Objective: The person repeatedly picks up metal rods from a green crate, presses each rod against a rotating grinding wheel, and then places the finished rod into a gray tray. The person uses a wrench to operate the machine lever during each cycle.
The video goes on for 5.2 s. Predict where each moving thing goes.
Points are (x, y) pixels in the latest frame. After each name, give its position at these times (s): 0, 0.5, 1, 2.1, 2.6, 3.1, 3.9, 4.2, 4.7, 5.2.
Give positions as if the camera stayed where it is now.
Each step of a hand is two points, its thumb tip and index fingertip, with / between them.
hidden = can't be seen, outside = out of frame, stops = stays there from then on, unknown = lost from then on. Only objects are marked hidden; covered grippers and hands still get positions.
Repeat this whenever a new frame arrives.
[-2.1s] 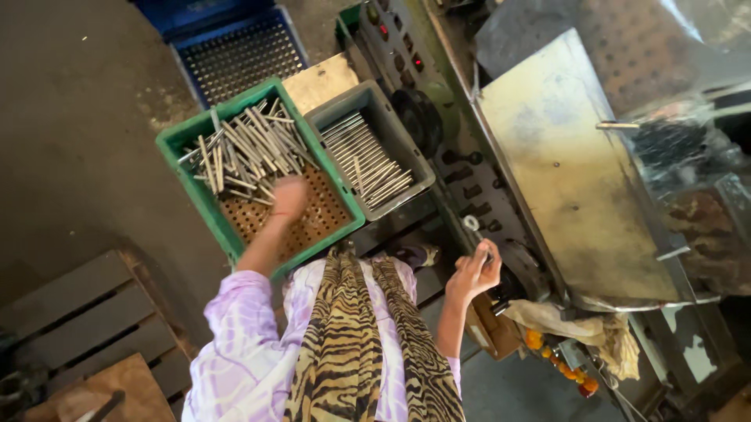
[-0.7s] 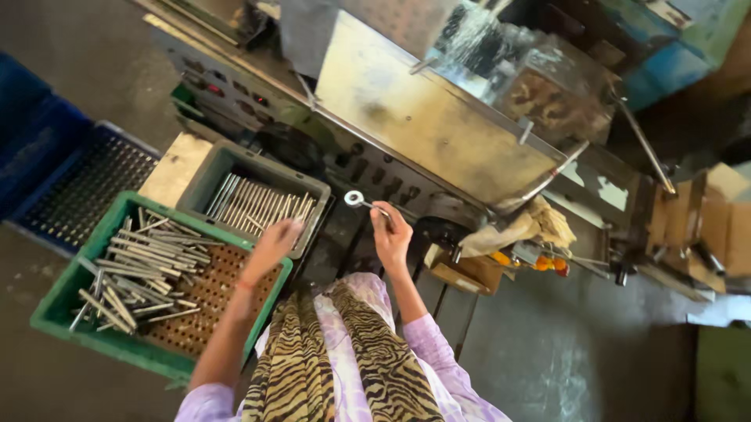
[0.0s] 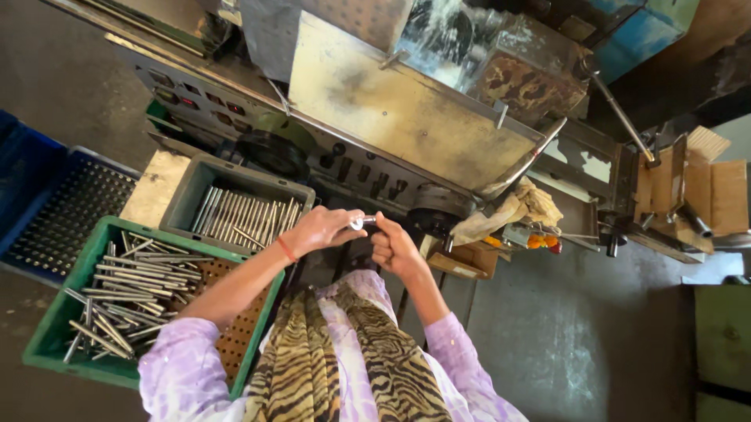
ring-headed metal clamp (lathe dog): (363, 222) (374, 187) (419, 159) (386, 38) (370, 34) (372, 30) outside outside hidden hidden
ring-headed metal clamp (lathe dog): hidden hidden outside outside outside outside outside (358, 104) (306, 142) (289, 175)
steel rod: (353, 225) (346, 214) (409, 162) (396, 68) (397, 45) (397, 43) (434, 8) (434, 8) hidden hidden
steel rod: hidden outside outside hidden (403, 42) (406, 39) (396, 90) (331, 138) (325, 167) (313, 184)
long steel tailstock lever: (622, 117) (622, 117) (622, 117) (593, 150) (595, 145) (602, 146) (615, 118) stops
small metal gauge: hidden hidden hidden hidden hidden hidden hidden (533, 187) (411, 148) (329, 183)
left hand: (363, 229)/(360, 209) (380, 191)/(377, 188) (430, 170)/(425, 159) (401, 28)/(396, 34) (395, 25)/(377, 23) (395, 19)/(375, 20) (401, 77)/(391, 96) (343, 134)/(335, 148) (294, 140)/(295, 132) (299, 170)/(301, 161)
right hand: (385, 211)/(371, 220) (390, 200)/(398, 199) (438, 181)/(436, 180) (614, 187)/(607, 205) (616, 191)/(609, 208) (610, 203)/(604, 217) (498, 274)/(492, 281) (518, 184)/(521, 187) (401, 146)/(394, 143) (320, 180)/(325, 191)

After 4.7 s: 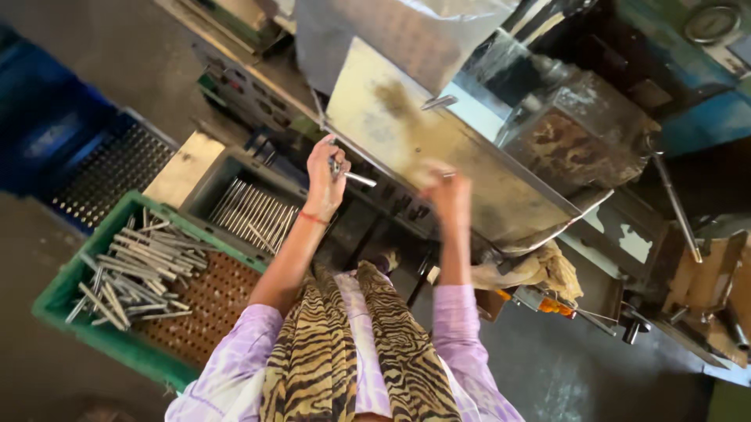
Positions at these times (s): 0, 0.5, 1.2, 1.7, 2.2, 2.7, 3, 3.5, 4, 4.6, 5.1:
ring-headed metal clamp (lathe dog): (336, 165) (309, 200) (274, 225) (267, 191) (311, 191) (292, 218) (275, 219) (301, 201) (381, 244) (357, 241) (345, 236)
steel rod: (354, 177) (337, 194) (330, 207) (316, 179) (317, 181) (301, 207) (294, 205) (317, 213) (311, 225) (311, 225) hidden
steel rod: hidden hidden hidden hidden hidden hidden hidden hidden hidden (232, 275) (338, 219)
small metal gauge: (446, 175) (355, 193) (363, 203) (454, 196) hidden hidden hidden hidden hidden hidden hidden
left hand: (330, 142)/(333, 134) (328, 174)/(332, 166) (301, 180)/(311, 173) (282, 147)/(286, 144) (338, 176)/(324, 178) (327, 187)/(313, 206) (319, 180)/(309, 200) (339, 200)/(329, 202) (223, 281)/(220, 276) (230, 263)/(227, 261) (340, 220)/(341, 219)
right hand: (436, 171)/(430, 166) (346, 188)/(349, 199) (362, 197)/(364, 207) (451, 182)/(447, 187) (482, 157)/(479, 157) (351, 193)/(343, 204) (342, 187)/(330, 186) (372, 182)/(372, 176) (422, 239)/(422, 236) (391, 237)/(393, 232) (380, 228)/(380, 221)

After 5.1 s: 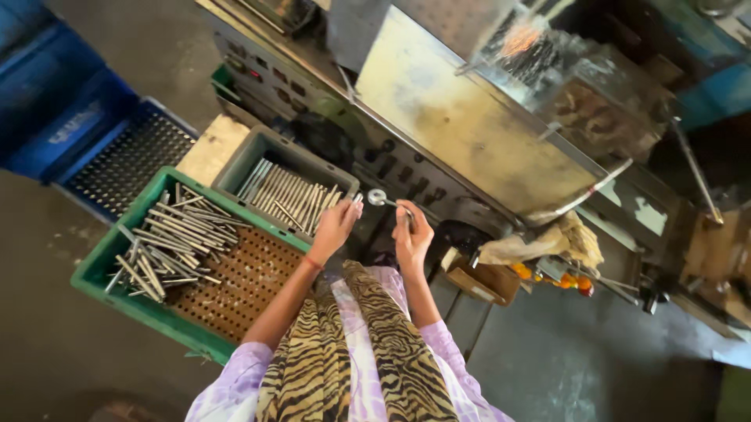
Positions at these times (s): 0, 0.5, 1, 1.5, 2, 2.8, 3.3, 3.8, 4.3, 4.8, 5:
ring-headed metal clamp (lathe dog): hidden hidden hidden hidden hidden hidden hidden hidden (456, 36) (472, 29) (468, 34)
ring-headed metal clamp (lathe dog): (383, 199) (384, 194) (382, 187) (393, 198) (408, 191) (420, 200) (487, 102) (479, 74) (472, 53) (488, 28) (483, 33)
steel rod: (356, 204) (373, 196) (372, 187) (384, 200) (377, 215) (409, 198) (461, 135) (477, 80) (476, 74) (501, 52) (499, 55)
long steel tailstock lever: (697, 171) (697, 171) (697, 171) (697, 171) (697, 171) (697, 171) (697, 171) (664, 195) (655, 201) (662, 190) (663, 191)
left hand: (358, 205)/(359, 205) (385, 202)/(383, 184) (388, 193)/(386, 186) (403, 208)/(398, 194) (409, 201)/(410, 187) (422, 208)/(423, 196) (490, 109)/(488, 106) (493, 41)/(483, 38) (482, 41)/(472, 34) (503, 36)/(488, 24) (499, 40)/(483, 28)
right hand: (399, 210)/(398, 205) (405, 209)/(402, 202) (410, 205)/(403, 213) (415, 216)/(416, 209) (435, 229)/(420, 240) (443, 228)/(443, 243) (593, 178)/(594, 183) (676, 220)/(664, 242) (669, 239)/(655, 256) (686, 235)/(671, 251) (685, 237)/(670, 253)

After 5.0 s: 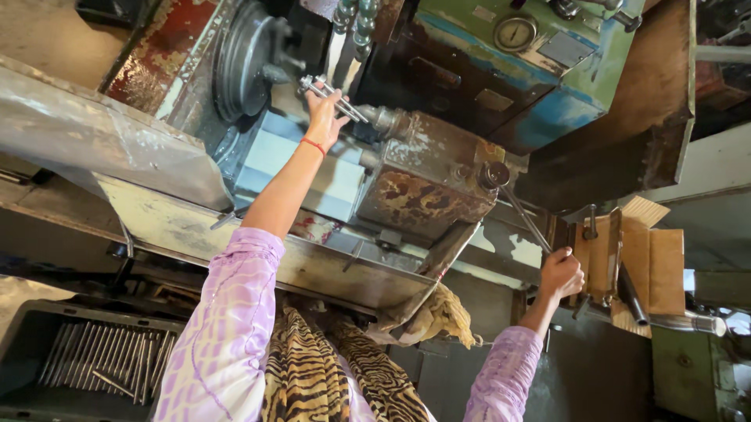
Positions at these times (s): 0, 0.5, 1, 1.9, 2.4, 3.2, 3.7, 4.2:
ring-headed metal clamp (lathe dog): (307, 83) (289, 91) (289, 89) (304, 88) (230, 230) (172, 306) (162, 285) (323, 303)
ring-headed metal clamp (lathe dog): (320, 82) (301, 86) (299, 84) (300, 76) (300, 76) hidden hidden hidden
steel rod: (330, 101) (316, 100) (315, 98) (314, 126) (224, 238) (163, 317) (195, 326) (185, 329)
steel rod: (344, 102) (328, 99) (327, 95) (330, 92) (330, 92) hidden hidden hidden
long steel tailstock lever: (529, 223) (529, 224) (530, 231) (540, 235) (540, 235) hidden hidden hidden
left hand: (342, 84)/(323, 72) (324, 81)/(301, 73) (323, 77)/(299, 70) (324, 100)/(323, 114) (245, 231)/(228, 232) (177, 289)/(167, 311) (190, 283)/(201, 292) (204, 303)/(159, 318)
right hand: (571, 241)/(564, 257) (567, 243)/(561, 257) (559, 252)/(555, 264) (453, 341)/(442, 342) (409, 301)/(395, 296) (195, 275)/(196, 290) (180, 285)/(183, 276) (340, 309)/(342, 303)

